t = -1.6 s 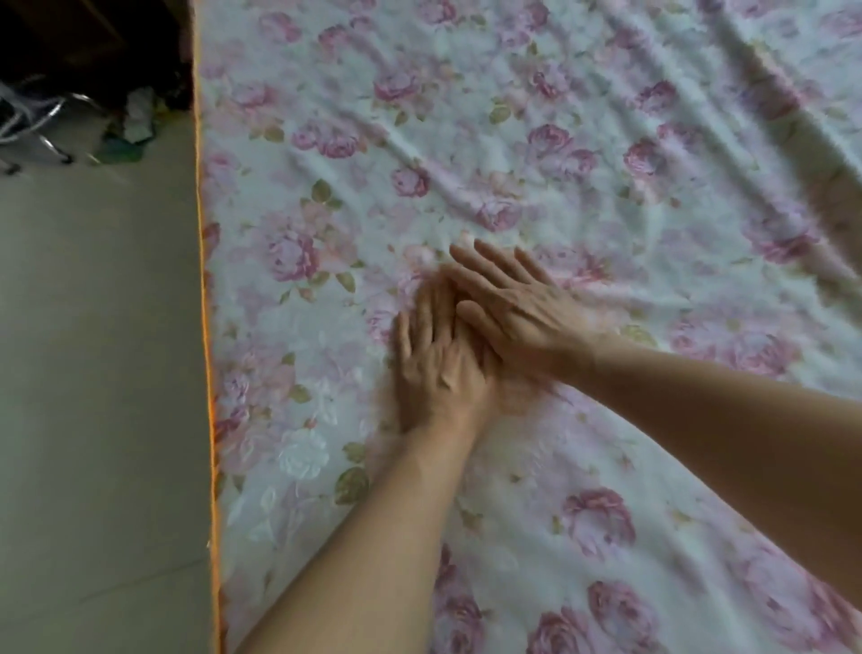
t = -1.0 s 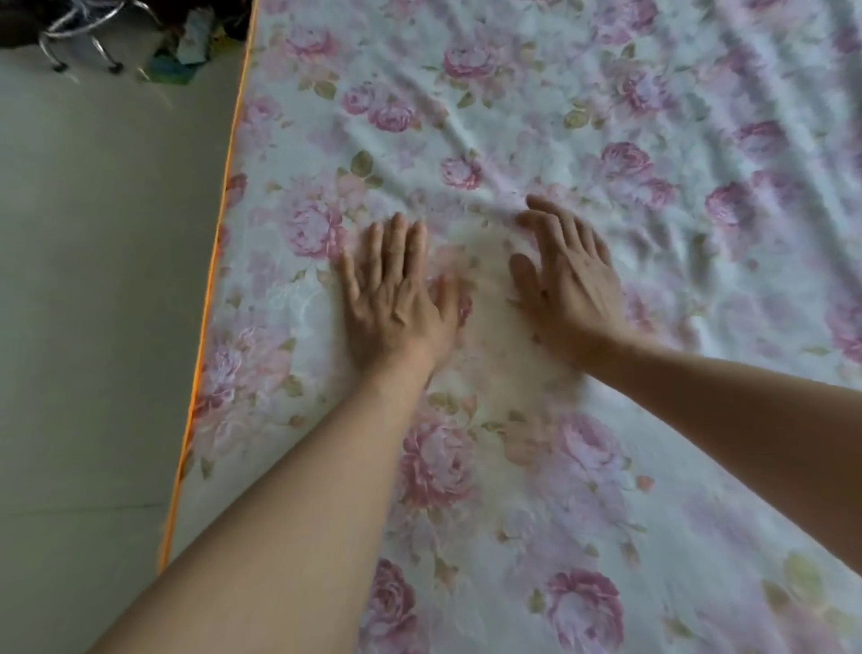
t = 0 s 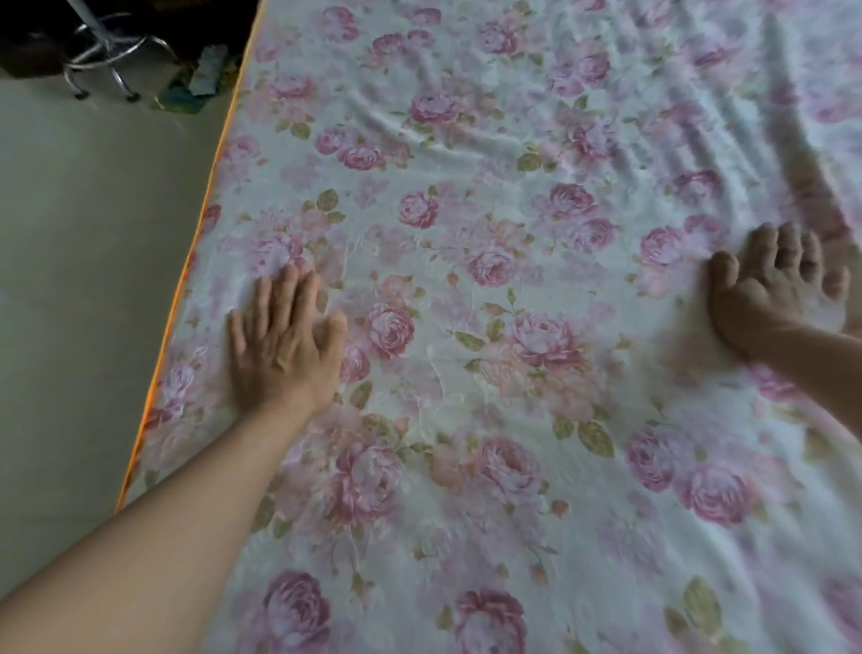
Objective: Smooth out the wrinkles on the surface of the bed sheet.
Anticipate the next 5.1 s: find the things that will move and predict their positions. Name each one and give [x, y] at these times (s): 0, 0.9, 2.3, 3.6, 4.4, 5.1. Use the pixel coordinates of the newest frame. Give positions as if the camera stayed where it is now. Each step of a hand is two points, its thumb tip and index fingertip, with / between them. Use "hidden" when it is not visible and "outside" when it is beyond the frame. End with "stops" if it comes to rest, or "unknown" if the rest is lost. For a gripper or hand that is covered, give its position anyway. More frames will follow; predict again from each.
pink floral bed sheet with orange piping: [505, 324] [455, 344] outside outside outside outside
left hand: [333, 311]/[309, 265] [162, 412]/[128, 401] outside outside outside outside
right hand: [727, 252]/[775, 224] [326, 402]/[340, 335] outside outside outside outside

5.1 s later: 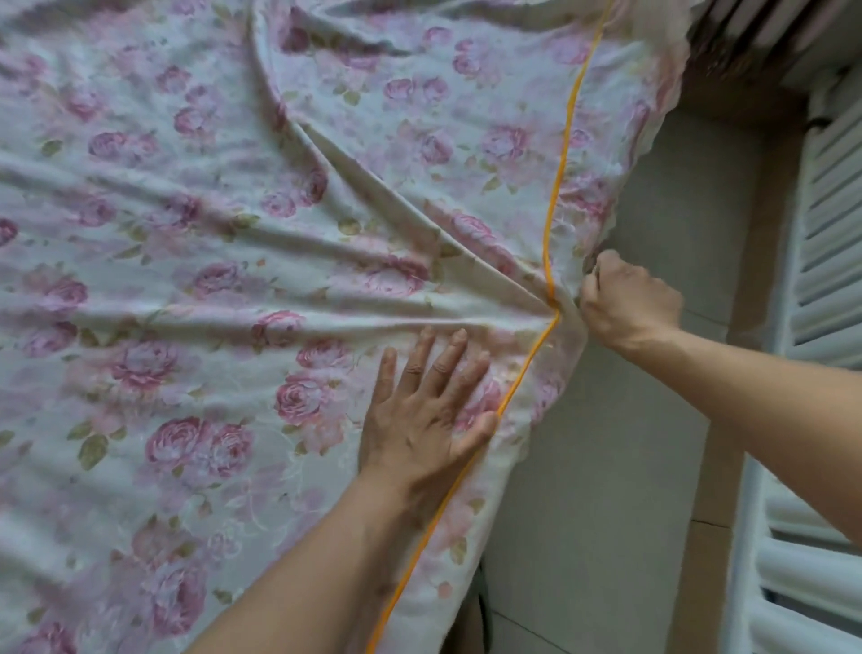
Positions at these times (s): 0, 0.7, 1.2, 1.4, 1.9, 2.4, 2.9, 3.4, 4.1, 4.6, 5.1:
pink floral bed sheet with orange piping: [296, 297] [333, 235] [378, 198] [380, 181] [399, 135] [432, 114] [441, 93] [467, 83] [467, 59] [471, 14] outside
left hand: [488, 405]/[482, 344] [505, 362]/[505, 315] [542, 236]/[530, 206] [542, 236]/[531, 201] [539, 231]/[527, 195] [514, 129]/[506, 128] [513, 80]/[510, 87] [602, 86]/[582, 88] [595, 84]/[584, 45] [609, 32]/[596, 38] outside
right hand: [597, 273]/[604, 275] [602, 216]/[609, 216] [601, 162]/[614, 184] [620, 119]/[635, 132] [603, 103]/[613, 105] [619, 99]/[630, 106] [616, 103]/[630, 110] [618, 95]/[637, 109] [665, 79]/[664, 91] outside outside

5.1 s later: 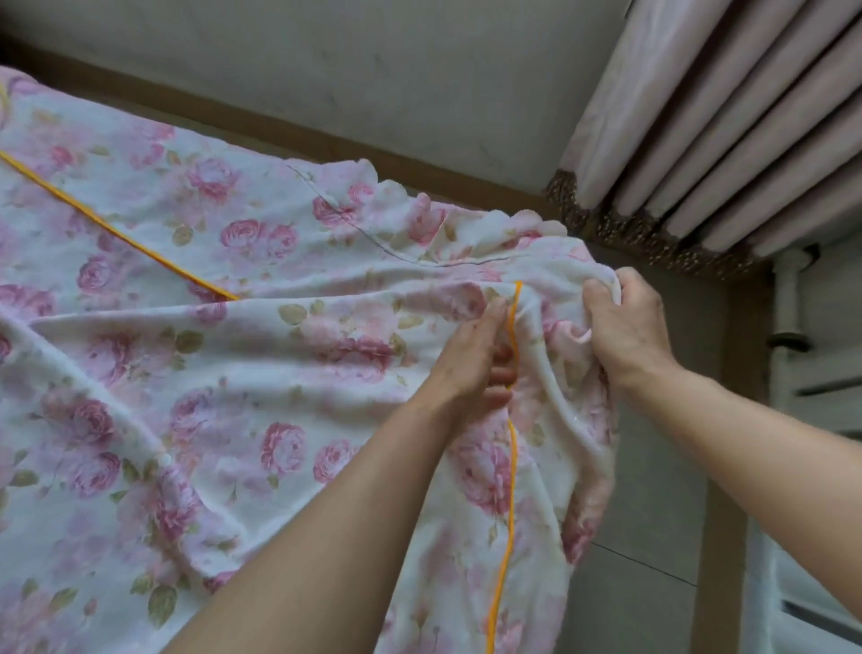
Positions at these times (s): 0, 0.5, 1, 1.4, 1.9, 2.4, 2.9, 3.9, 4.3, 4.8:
pink floral bed sheet with orange piping: [276, 391] [314, 364] [330, 350] [344, 322] [353, 278] [348, 286] [335, 298] [325, 296] [312, 291] [330, 321]
left hand: [506, 296]/[515, 334] [533, 289]/[543, 315] [494, 247]/[493, 229] [500, 245]/[502, 245] [507, 175]/[512, 171] [515, 246]/[511, 218] [503, 234]/[503, 232] [470, 202]/[467, 207] [458, 205]/[451, 211] [348, 192]/[336, 193]
right hand: [593, 280]/[598, 303] [528, 296]/[566, 319] [593, 275]/[589, 284] [578, 276]/[585, 279] [546, 215]/[551, 232] [549, 211]/[558, 216] [545, 246]/[551, 242] [533, 237]/[539, 241] [458, 208]/[469, 213] [450, 205]/[455, 204]

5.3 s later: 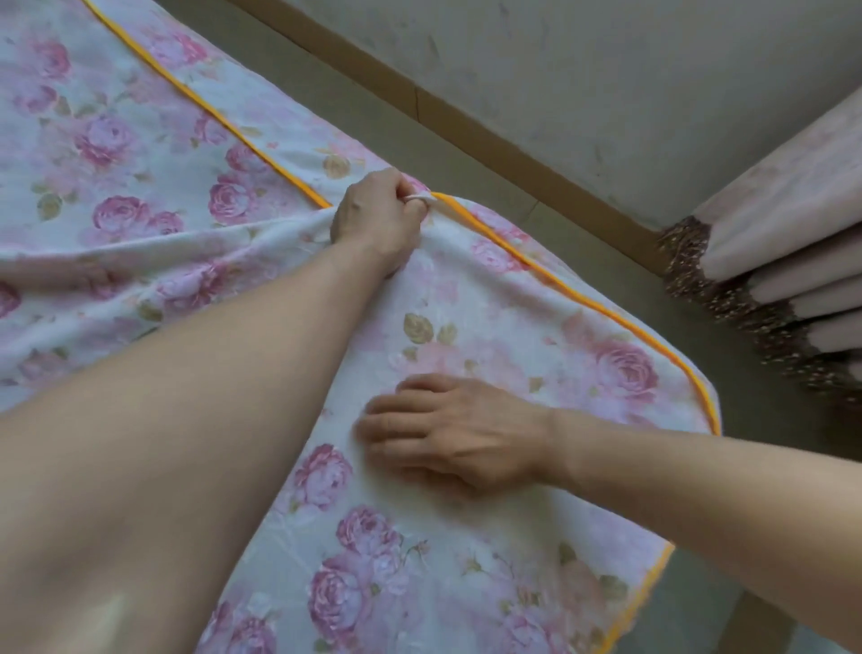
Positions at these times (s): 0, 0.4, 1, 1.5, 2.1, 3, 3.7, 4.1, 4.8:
pink floral bed sheet with orange piping: [350, 371] [216, 398] [76, 439] [142, 473] [145, 440] [162, 302] [135, 288] [71, 239] [6, 239]
left hand: [420, 198]/[417, 204] [340, 288]/[326, 253] [255, 374]/[203, 338] [255, 377]/[188, 345] [121, 449]/[49, 466] [232, 198]/[176, 213] [264, 195]/[193, 205] [264, 122]/[178, 155] [26, 185]/outside
right hand: [403, 454]/[377, 437] [360, 298]/[342, 249] [153, 252]/[182, 207] [175, 212]/[199, 207] [171, 212]/[194, 197] [254, 111]/[243, 139] [263, 65]/[254, 66] [224, 58]/[223, 73] [64, 98]/[18, 101]

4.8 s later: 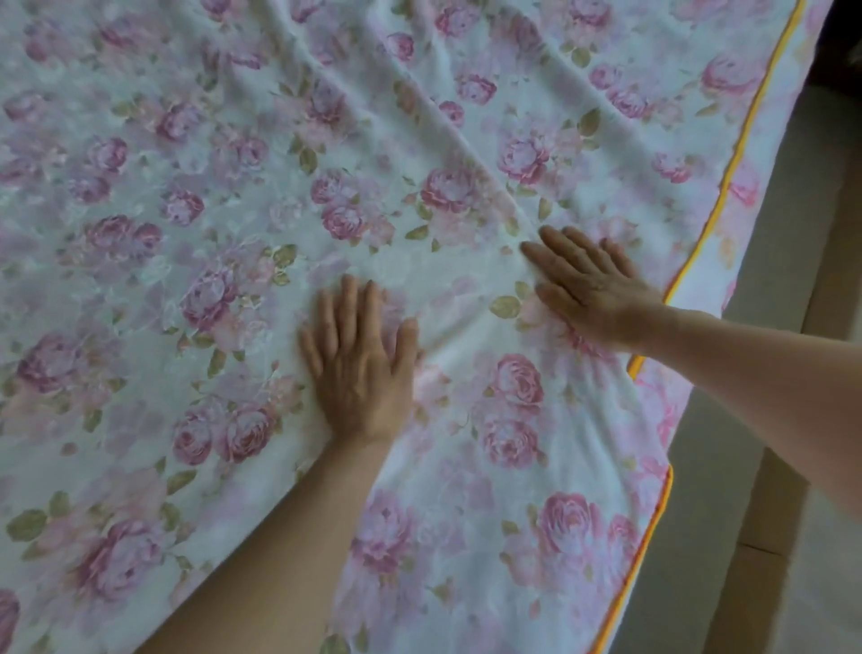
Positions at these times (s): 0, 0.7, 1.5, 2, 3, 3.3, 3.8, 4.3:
pink floral bed sheet with orange piping: [364, 303] [396, 230] [455, 190] [491, 171] [564, 99] [562, 95] [564, 61] [514, 69]
left hand: [408, 322]/[371, 282] [542, 288]/[521, 243] [623, 233]/[593, 185] [652, 223]/[609, 175] [733, 110]/[699, 72] [721, 126]/[688, 79] [717, 113]/[688, 69] [709, 87]/[694, 61]
right hand: [543, 283]/[528, 241] [582, 173]/[600, 170] [700, 157]/[691, 161] [750, 201]/[717, 206] [741, 91]/[769, 94] [783, 54]/[788, 52] [741, 21]/[760, 24] outside/[638, 14]

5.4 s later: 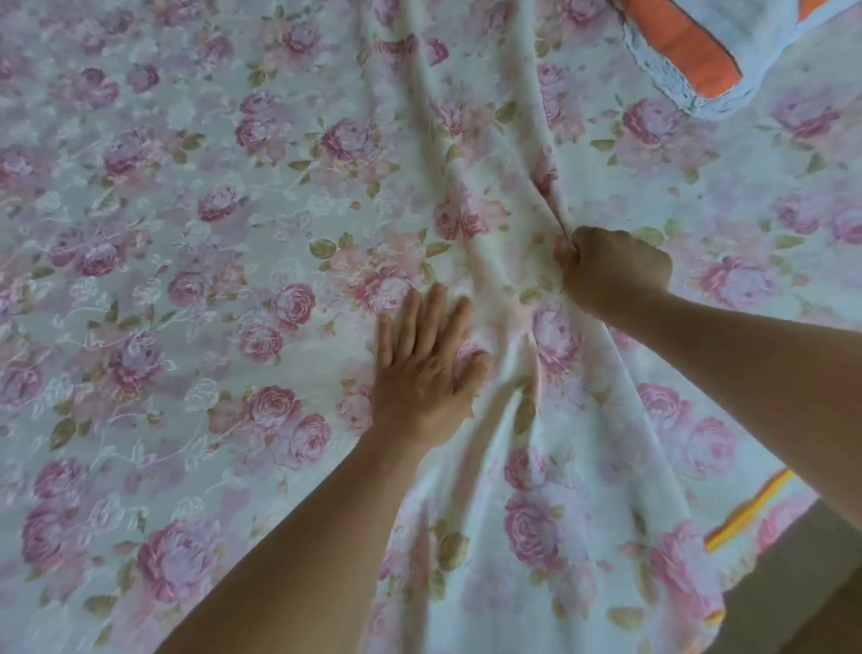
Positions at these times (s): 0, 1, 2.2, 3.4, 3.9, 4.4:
pink floral bed sheet with orange piping: [404, 317] [538, 297] [680, 265] [735, 214] [684, 219] [606, 200]
left hand: [480, 351]/[458, 293] [688, 407]/[705, 373] outside outside [607, 216]/[559, 200] [687, 200]/[694, 176]
right hand: [569, 235]/[584, 254] [785, 334]/[798, 346] outside outside outside [702, 191]/[719, 163]

